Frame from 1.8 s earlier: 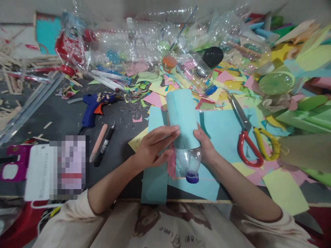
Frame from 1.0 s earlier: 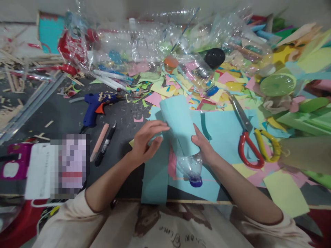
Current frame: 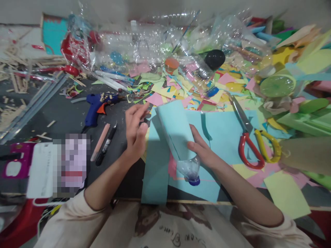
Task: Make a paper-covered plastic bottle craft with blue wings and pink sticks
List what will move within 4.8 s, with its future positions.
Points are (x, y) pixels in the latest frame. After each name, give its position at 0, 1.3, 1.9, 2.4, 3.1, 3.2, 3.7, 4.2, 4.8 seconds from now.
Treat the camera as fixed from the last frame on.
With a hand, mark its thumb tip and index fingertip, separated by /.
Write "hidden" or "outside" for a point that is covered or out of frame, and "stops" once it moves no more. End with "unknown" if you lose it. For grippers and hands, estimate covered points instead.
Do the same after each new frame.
plastic bottle wrapped in blue paper: (179, 139) (190, 126) (178, 140) (191, 127) (196, 123) (196, 123) (189, 128) (177, 142) (198, 120)
left hand: (143, 125)/(150, 105) (176, 159)/(191, 141) (161, 133)/(166, 107) (177, 154)/(189, 139) (168, 133)/(158, 146) (169, 136)/(164, 144) (174, 155)/(187, 138) (162, 135)/(165, 106) (163, 130)/(167, 119)
right hand: (184, 141)/(177, 126) (201, 120)/(183, 121) (185, 139)/(173, 126) (202, 123)/(187, 119) (211, 118)/(188, 116) (210, 119)/(188, 116) (203, 123)/(185, 120) (187, 138)/(173, 128) (208, 119)/(196, 113)

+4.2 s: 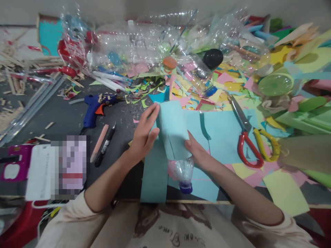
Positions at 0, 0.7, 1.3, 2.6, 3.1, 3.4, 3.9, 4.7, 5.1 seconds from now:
plastic bottle wrapped in blue paper: (176, 143) (197, 120) (256, 101) (195, 96) stops
light blue paper strip: (155, 160) (155, 160) (149, 142) (160, 141) (170, 132) (170, 142) (169, 148) stops
left hand: (161, 135)/(164, 107) (162, 130)/(165, 119) (144, 119)/(146, 107) (155, 121)/(156, 109) (168, 131)/(163, 116) (168, 133)/(161, 108) (170, 133)/(167, 126) (169, 131)/(169, 126) (169, 132)/(171, 129)
right hand: (186, 138)/(172, 128) (207, 119)/(194, 113) (256, 109)/(245, 95) (165, 168)/(165, 173) (177, 129)/(186, 129) (177, 130)/(184, 138) (178, 129)/(186, 138) stops

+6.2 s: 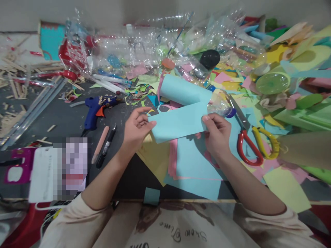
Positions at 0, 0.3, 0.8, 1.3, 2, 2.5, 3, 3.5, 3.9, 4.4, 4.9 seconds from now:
light blue paper strip: (179, 122) (184, 120) (183, 119) (184, 119) (185, 117) (186, 117) (199, 128) (175, 133) (175, 133) (175, 130) (175, 128)
black pen: (107, 146) (107, 146) (107, 146) (107, 146) (107, 146) (107, 146) (107, 146) (107, 146) (107, 146) (104, 151) (146, 153)
left hand: (158, 123)/(152, 111) (160, 127)/(155, 118) (158, 124)/(161, 121) (157, 125)/(157, 114) (160, 128)/(163, 122) (162, 130)/(162, 112) (166, 140)/(165, 106) (180, 162)/(191, 150) (181, 163)/(193, 152) (179, 163)/(188, 151) (178, 161)/(187, 151)
right hand: (202, 116)/(201, 126) (209, 113)/(205, 122) (208, 113)/(203, 122) (208, 114)/(204, 122) (209, 112)/(206, 121) (211, 110)/(207, 119) (219, 109)/(217, 117) (176, 122)/(177, 127) (177, 119)/(176, 120) (113, 140)/(110, 142) (133, 144)/(131, 148)

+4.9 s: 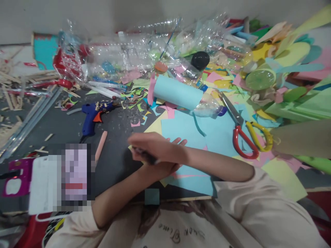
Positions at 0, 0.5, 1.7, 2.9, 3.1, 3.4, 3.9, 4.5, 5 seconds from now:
light blue paper strip: (172, 129) (170, 135) (167, 132) (167, 131) (166, 132) (167, 131) (167, 134) stops
black pen: (146, 155) (198, 134) (190, 137) (188, 139) (191, 138) (188, 139) (191, 137) (189, 140) (193, 136)
right hand: (132, 147)/(130, 151) (179, 128)/(173, 127) (170, 137)/(167, 138) (169, 138)/(165, 141) (170, 136)/(166, 139) (170, 136)/(166, 139) (171, 134)/(168, 136) (171, 135)/(167, 137) (175, 130)/(173, 134)

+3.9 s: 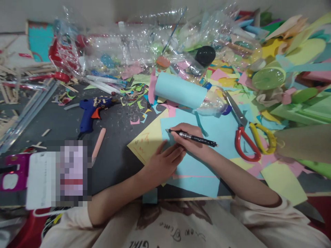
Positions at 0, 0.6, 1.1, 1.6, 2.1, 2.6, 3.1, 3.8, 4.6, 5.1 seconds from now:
black pen: (192, 137) (189, 140) (194, 137) (199, 134) (212, 127) (206, 127) (198, 128) (198, 129) (203, 128) (204, 125)
left hand: (176, 161)/(184, 153) (176, 161)/(184, 153) (175, 161)/(185, 153) (176, 161)/(185, 153) (175, 159)/(185, 152) (177, 156)/(181, 144) (177, 159)/(181, 143) stops
right hand: (171, 133)/(168, 136) (171, 134)/(167, 136) (175, 130)/(173, 134) (179, 128)/(178, 133) (188, 121)/(188, 127) (181, 123)/(182, 124) (177, 127)/(176, 130) (178, 127)/(178, 131) (181, 127)/(182, 131) (180, 122)/(186, 132)

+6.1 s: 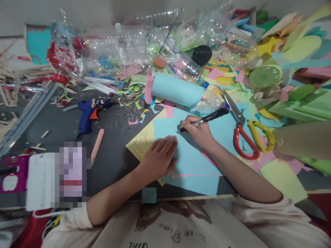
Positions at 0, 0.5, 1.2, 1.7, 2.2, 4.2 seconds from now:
light blue paper strip: (165, 131) (165, 131) (164, 131) (165, 131) (165, 132) (155, 131)
black pen: (204, 120) (203, 123) (197, 127) (203, 129) (188, 136) (189, 144)
left hand: (175, 158)/(177, 142) (175, 157)/(177, 142) (175, 157)/(177, 142) (174, 156)/(178, 142) (176, 159)/(179, 146) (160, 135)/(156, 135)
right hand: (182, 123)/(190, 131) (180, 121)/(183, 130) (174, 124)/(177, 131) (183, 117)/(176, 117) (176, 124)/(170, 120) (240, 139)/(237, 125)

